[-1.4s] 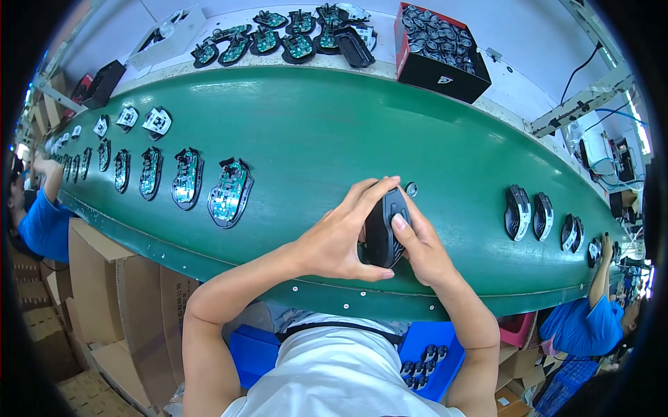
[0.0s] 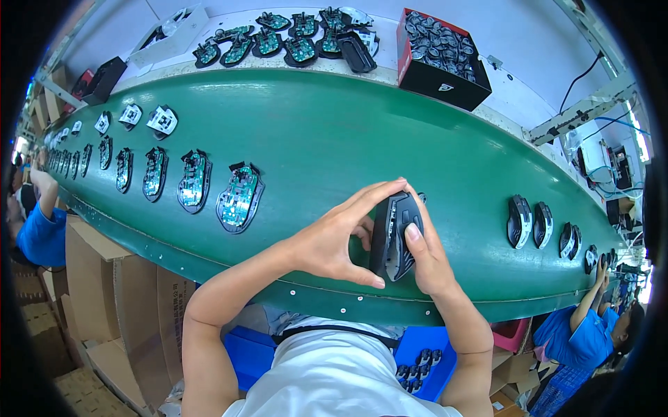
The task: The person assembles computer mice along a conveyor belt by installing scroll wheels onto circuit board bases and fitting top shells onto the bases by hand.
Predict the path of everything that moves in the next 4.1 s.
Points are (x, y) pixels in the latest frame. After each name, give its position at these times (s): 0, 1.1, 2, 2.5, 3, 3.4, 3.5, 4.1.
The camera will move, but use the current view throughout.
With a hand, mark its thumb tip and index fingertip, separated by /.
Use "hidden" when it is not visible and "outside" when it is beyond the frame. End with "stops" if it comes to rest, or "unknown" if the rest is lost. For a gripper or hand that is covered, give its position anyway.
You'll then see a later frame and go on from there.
black mouse top shell with white interior: (405, 235) (465, 206) (491, 216) (500, 225) stops
black mouse base: (383, 237) (360, 200) (361, 213) (362, 213) (363, 217) (362, 219) (358, 218) (353, 234)
green circuit board with scroll wheel: hidden (365, 197) (357, 205) (358, 207) (359, 211) (358, 216) (355, 216) (348, 231)
left hand: (377, 287)/(397, 182) (351, 233)/(364, 148) (349, 209)/(374, 177) (353, 213)/(375, 177) (359, 230)/(373, 174) (366, 230)/(368, 187) (366, 229)/(367, 192) (357, 248)/(358, 224)
right hand: (406, 227)/(404, 185) (473, 195)/(463, 173) (488, 226)/(492, 208) (410, 266)/(413, 250) (417, 260)/(414, 252) (406, 265)/(401, 260) (395, 268)/(388, 266) (355, 265)/(368, 274)

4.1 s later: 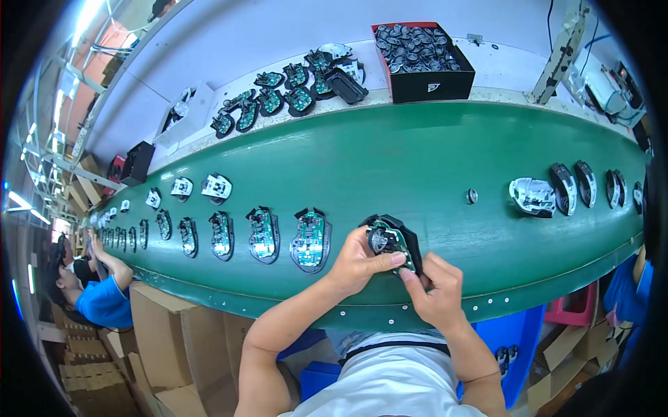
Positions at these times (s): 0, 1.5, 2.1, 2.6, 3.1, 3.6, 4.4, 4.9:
black mouse base: (395, 246) (405, 257) (404, 263) (399, 260) (394, 262) (369, 242) (357, 255) (354, 260)
green circuit board with scroll wheel: (389, 245) (405, 260) (404, 266) (399, 259) (392, 260) (367, 239) (353, 254) (351, 260)
left hand: (399, 258)/(397, 237) (384, 242)/(403, 234) (385, 253)/(402, 234) (394, 265)/(398, 214) (390, 277)/(389, 223) (364, 235)/(361, 202) (353, 255)/(358, 203) (350, 265)/(358, 213)
right hand: (402, 273)/(416, 279) (408, 277)/(420, 274) (412, 279)/(425, 281) (408, 281)/(406, 277) (402, 281)/(401, 276) (416, 283)/(403, 278) (399, 284)/(400, 273) (394, 287)/(394, 274)

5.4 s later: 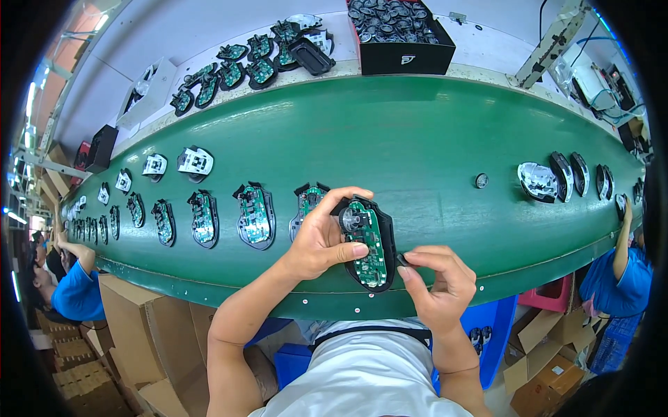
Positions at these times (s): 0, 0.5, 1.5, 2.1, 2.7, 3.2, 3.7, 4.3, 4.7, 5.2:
black mouse base: (368, 243) (365, 243) (344, 239) (342, 238) (336, 224) (325, 231) (319, 232) (308, 234) stops
green circuit board with scroll wheel: (365, 243) (361, 243) (339, 238) (341, 235) (333, 222) (332, 228) (325, 231) (313, 233) (310, 233) (319, 246)
small black plastic piece: (403, 259) (392, 259) (362, 253) hidden hidden hidden hidden hidden hidden hidden
left hand: (368, 251)/(365, 190) (367, 251)/(360, 186) (361, 235)/(337, 189) (339, 222)/(339, 190) (321, 211)/(328, 176) (305, 202)/(339, 179) (298, 204)/(330, 177) (286, 205)/(323, 178) stops
right hand: (399, 267)/(410, 256) (394, 263)/(399, 260) (369, 257)/(369, 257) (370, 250)/(369, 242) (372, 248)/(379, 234) (347, 246)/(356, 250) (348, 245)/(354, 254) (338, 251)/(344, 260) (337, 250)/(344, 259) (334, 263)/(339, 270)

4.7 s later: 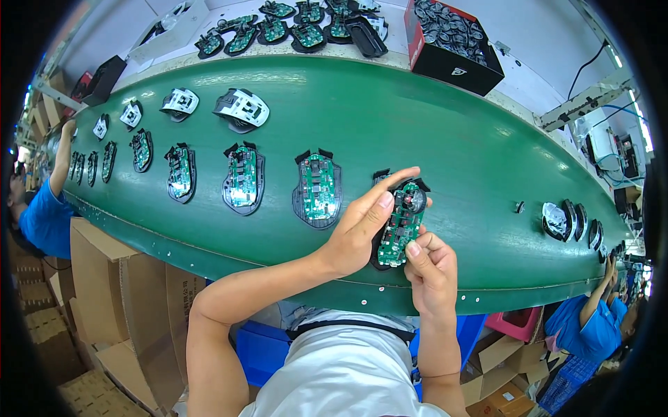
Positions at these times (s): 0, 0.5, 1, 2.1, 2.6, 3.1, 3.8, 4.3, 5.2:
black mouse base: (396, 223) (391, 224) (380, 211) (372, 223) (366, 221) (359, 217) (350, 217) (347, 220) (339, 221)
green circuit board with scroll wheel: (402, 224) (409, 238) (432, 244) stops
small black plastic piece: hidden hidden hidden hidden hidden hidden (399, 241) (372, 236) (357, 236)
left hand: (392, 192)/(413, 169) (387, 190)/(412, 170) (361, 165)/(400, 156) (357, 187)/(396, 170) (353, 189)/(392, 170) (345, 186)/(382, 164) (333, 180)/(376, 162) (332, 181)/(373, 167) (326, 186)/(366, 170)
right hand: (413, 244)/(415, 254) (415, 257)/(413, 264) (464, 260)/(470, 254) (412, 254)/(421, 239) (382, 262)/(372, 234) (380, 263)/(360, 234) (394, 249)/(400, 230) (374, 241)/(382, 231) (361, 245)/(366, 233)

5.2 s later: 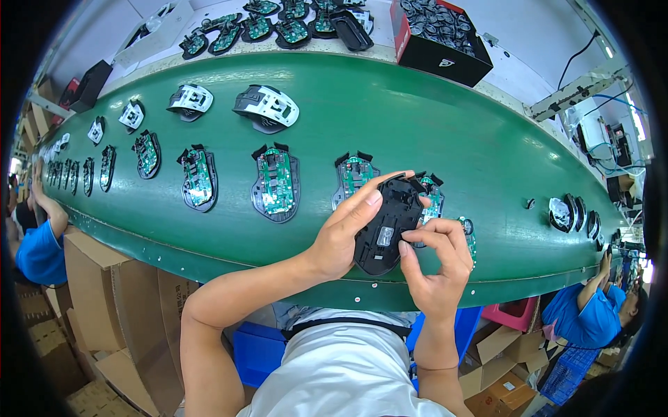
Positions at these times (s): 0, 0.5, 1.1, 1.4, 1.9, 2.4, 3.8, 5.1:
black mouse base: (388, 225) (384, 226) (375, 223) (370, 222) (367, 223) (358, 219) (341, 220) (323, 213)
green circuit board with scroll wheel: (467, 243) (467, 243) (467, 243) (465, 244) (437, 259) (372, 225) (341, 208) (309, 204)
left hand: (379, 192)/(408, 173) (374, 188)/(404, 174) (362, 180)/(397, 169) (358, 179)/(393, 169) (354, 182)/(388, 168) (342, 185)/(374, 163) (328, 190)/(355, 168) (310, 179)/(340, 156)
right hand: (405, 246)/(411, 235) (408, 243)/(431, 219) (455, 249)/(478, 217) (460, 253)/(485, 225) (438, 271)/(454, 227) (383, 240)/(421, 203) (343, 216)/(379, 173) (333, 249)/(360, 207)

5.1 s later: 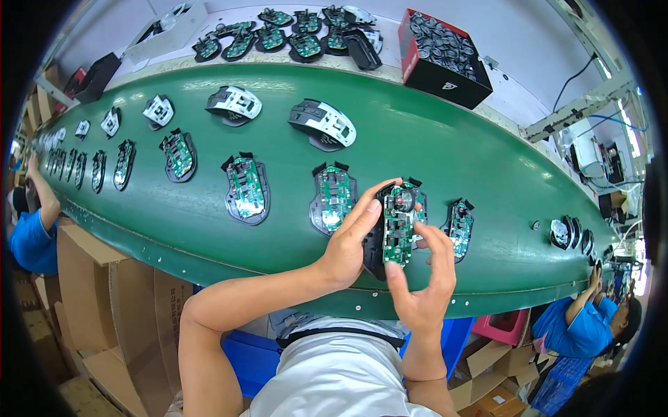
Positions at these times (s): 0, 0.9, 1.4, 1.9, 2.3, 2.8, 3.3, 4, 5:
black mouse base: (384, 231) (378, 230) (374, 231) (366, 227) (364, 227) (359, 229) (352, 227) (342, 225) (328, 221)
green circuit board with scroll wheel: (399, 225) (397, 223) (391, 225) (378, 225) (377, 225) (374, 228) (364, 223) (355, 221) (336, 220)
left hand: (377, 201)/(398, 180) (368, 197)/(389, 177) (361, 204)/(380, 176) (354, 202)/(373, 172) (352, 207)/(371, 173) (347, 210)/(366, 173) (336, 196)/(364, 173) (324, 189)/(358, 170) (315, 198)/(343, 166)
right hand: (391, 264)/(418, 228) (389, 266)/(414, 225) (388, 272)/(405, 234) (366, 268)/(390, 231) (365, 269)/(382, 235) (361, 273)/(382, 237) (352, 269)/(374, 230) (349, 269)/(365, 230) (329, 268)/(345, 231)

